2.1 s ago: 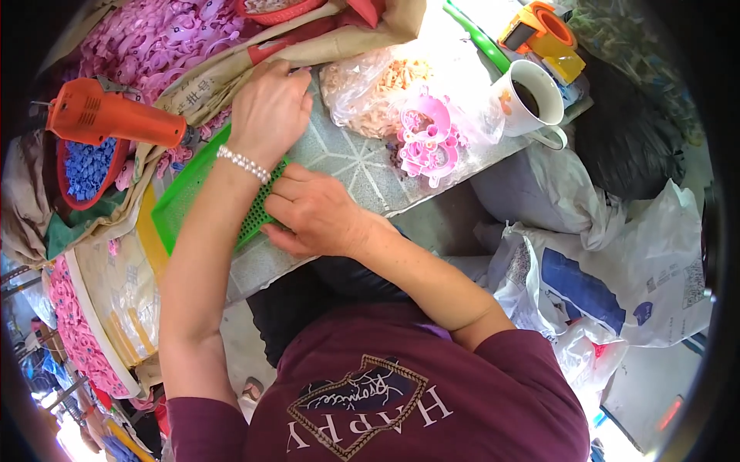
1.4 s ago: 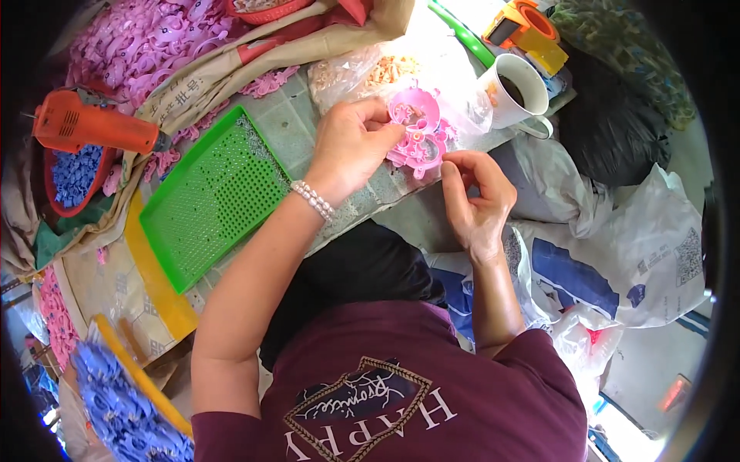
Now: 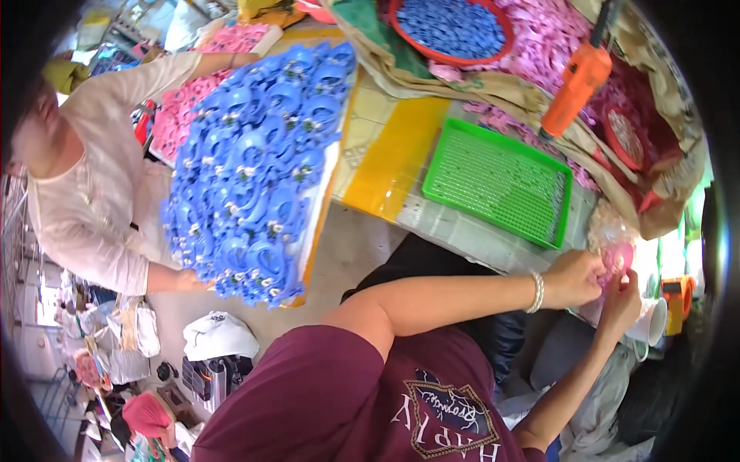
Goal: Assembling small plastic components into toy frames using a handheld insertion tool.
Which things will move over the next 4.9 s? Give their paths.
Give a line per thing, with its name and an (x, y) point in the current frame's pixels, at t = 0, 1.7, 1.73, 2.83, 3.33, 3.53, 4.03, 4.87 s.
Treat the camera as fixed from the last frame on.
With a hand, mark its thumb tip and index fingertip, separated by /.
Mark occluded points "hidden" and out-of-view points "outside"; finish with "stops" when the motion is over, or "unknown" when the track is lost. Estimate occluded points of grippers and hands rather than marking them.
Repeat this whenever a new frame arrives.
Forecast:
board stacked with blue toy frames: (260, 173) (247, 161) (247, 161) (245, 151) stops
pink toy frame: (615, 261) (611, 285) stops
left hand: (596, 290)/(592, 280) (235, 259)/(247, 241) (236, 259)/(248, 241) (270, 263)/(287, 258) (403, 287)/(404, 280) (457, 241)/(450, 216) (478, 214)/(466, 167) (486, 227)/(486, 190)
right hand: (621, 273)/(626, 269) (510, 266)/(514, 262) (509, 266)/(512, 262) (498, 274)/(503, 270) stops

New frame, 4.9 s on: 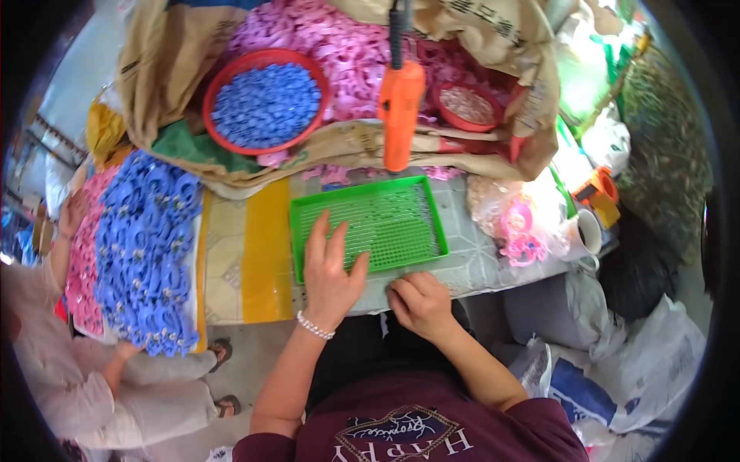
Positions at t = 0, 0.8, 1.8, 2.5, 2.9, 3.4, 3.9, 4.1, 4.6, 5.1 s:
board stacked with blue toy frames: (148, 254) (148, 254) (148, 254) (148, 254) (142, 276) (151, 319) (151, 319) (151, 319) (151, 319) (142, 271)
beige woven sack of blue frames: hidden hidden hidden (124, 359) (124, 359) (124, 359) (233, 390) (237, 388) (228, 388) (226, 384)
left hand: (363, 255)/(346, 223) (322, 236)/(313, 221) (310, 236)/(302, 222) (235, 337)/(243, 332) (190, 347)/(196, 332) (208, 362)/(209, 355) (315, 389)/(298, 377) (289, 384)/(259, 372) (322, 379)/(312, 373) (181, 360)/(193, 343)
right hand: (397, 291)/(398, 286) (426, 271)/(428, 265) (428, 272)/(427, 265) (433, 262)/(432, 257) (437, 261)/(435, 253) (436, 262)/(436, 257) (345, 350)/(336, 344) (314, 363)/(292, 347) (304, 361)/(304, 357) (305, 363)/(293, 355)

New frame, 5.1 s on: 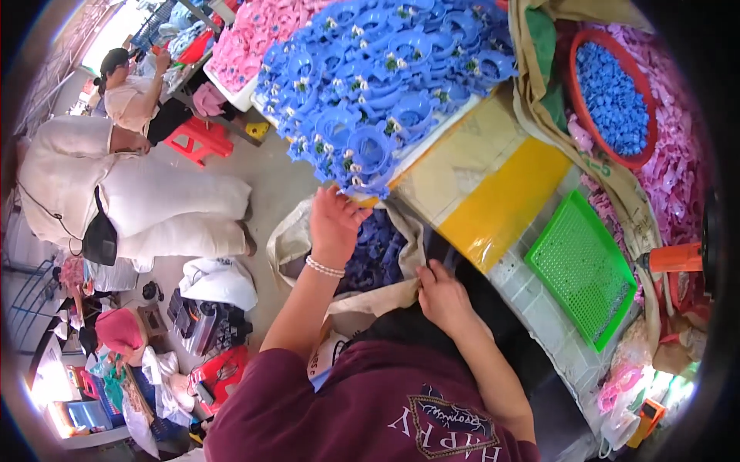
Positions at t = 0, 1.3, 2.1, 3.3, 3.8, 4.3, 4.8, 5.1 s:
blue bear-shaped toy frame: (333, 131) (333, 131) (333, 131) (513, 241) (550, 302) (545, 310) (544, 314) (537, 310)
board stacked with blue toy frames: (376, 87) (386, 103) (412, 89) stops
beige woven sack of blue frames: (353, 254) (379, 263) stops
left hand: (320, 189)/(346, 182) (343, 197)/(370, 195) (364, 193)/(357, 153) (476, 271)/(480, 237) (516, 331)/(512, 268) (522, 328)/(527, 302) (521, 340)/(526, 303) (520, 331)/(528, 303)
right hand: (425, 288)/(424, 272) (422, 289)/(427, 267) (450, 312)/(453, 304) (540, 298)/(566, 270) (565, 297)/(566, 298) (555, 311)/(557, 312) (551, 312)/(553, 315) (576, 311)/(581, 308)

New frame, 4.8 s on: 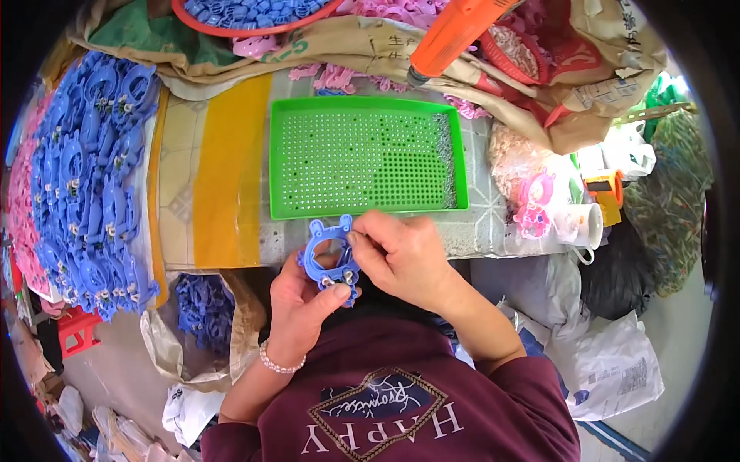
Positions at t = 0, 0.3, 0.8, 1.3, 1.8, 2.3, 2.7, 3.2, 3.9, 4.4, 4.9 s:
orange electric screwdriver: (457, 29) (457, 29) (480, 21) (493, 79) (477, 97) (476, 100) (499, 99) (484, 261) (478, 260) (495, 244) (483, 111)
blue bear-shaped toy frame: (331, 259) (332, 251) (331, 251) (334, 242) (338, 238) (338, 239) (341, 237) (345, 232) (346, 237) (349, 236) (350, 263)
left hand: (348, 287)/(330, 241) (345, 275)/(335, 238) (344, 274)/(339, 245) (345, 273)/(339, 239) (351, 268)/(342, 239) (351, 268)/(342, 239) (352, 268)/(344, 238) (353, 263)/(344, 237) (354, 268)/(349, 240) (358, 269)/(354, 241) (360, 297)/(347, 261)
right hand: (354, 235)/(360, 235) (378, 212)/(384, 201) (428, 17)/outside (441, 82)/(430, 72) (443, 91)/(420, 84) (445, 94)/(420, 88) (489, 89)/(439, 73) (571, 347)/(439, 215) (476, 319)/(404, 206) (584, 321)/(458, 186) (535, 132)/(495, 83)

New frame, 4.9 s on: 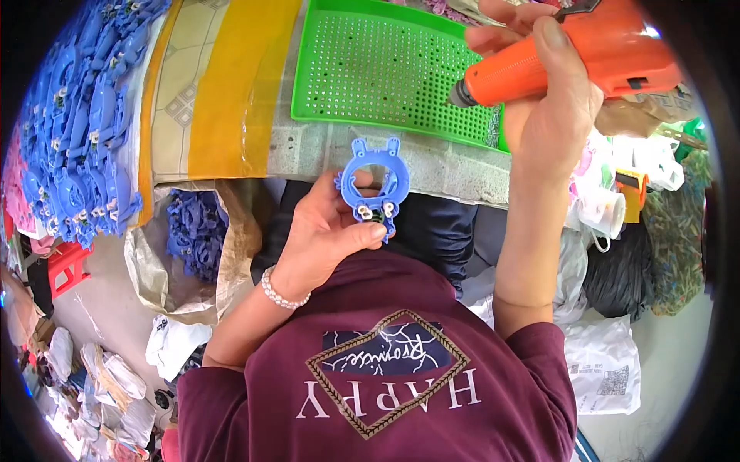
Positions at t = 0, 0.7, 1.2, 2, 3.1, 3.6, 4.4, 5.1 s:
orange electric screwdriver: (567, 55) (541, 60) (554, 70) (551, 230) (588, 202) (577, 157) (565, 125) (562, 120)
blue bear-shaped toy frame: (375, 186) (387, 179) (391, 175) hidden (371, 171) (197, 230) hidden hidden
left hand: (383, 226)/(372, 183) (393, 220)/(382, 181) (395, 214)/(384, 180) unknown
right hand: (622, 94)/(594, 32) (550, 60)/(475, 24) (572, 67)/(494, 25) (605, 327)/(522, 168) (670, 272)/(616, 115) (615, 187)/(591, 90) (558, 136)/(542, 60) (563, 127)/(536, 58)

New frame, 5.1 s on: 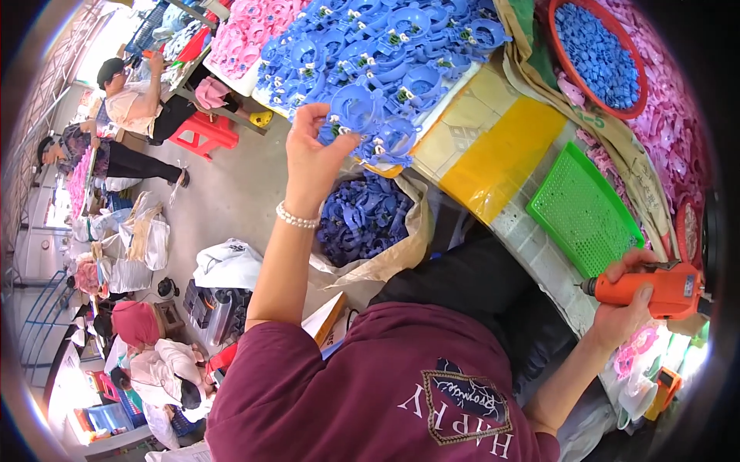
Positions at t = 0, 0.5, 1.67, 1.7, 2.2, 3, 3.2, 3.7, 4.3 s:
orange electric screwdriver: (650, 290) (672, 258) (653, 243) (653, 243) (653, 245) (637, 303) (636, 307) stops
blue bear-shaped toy frame: (351, 113) (482, 214) (530, 261) (531, 261) (534, 259) (538, 260) (540, 261) stops
left hand: (356, 134)/(335, 109) (487, 246)/(494, 201) (526, 282)/(536, 255) (525, 281)/(537, 255) (530, 281)/(540, 254) (532, 287)/(543, 261) (536, 287)/(546, 262) stops
right hand: (649, 289)/(654, 251) (662, 242)/(661, 223) (653, 235)/(635, 211) (653, 235)/(635, 211) (653, 238)/(634, 211) (663, 364)/(648, 255) (658, 349)/(634, 252) (643, 337)/(619, 260) (632, 325)/(613, 260)

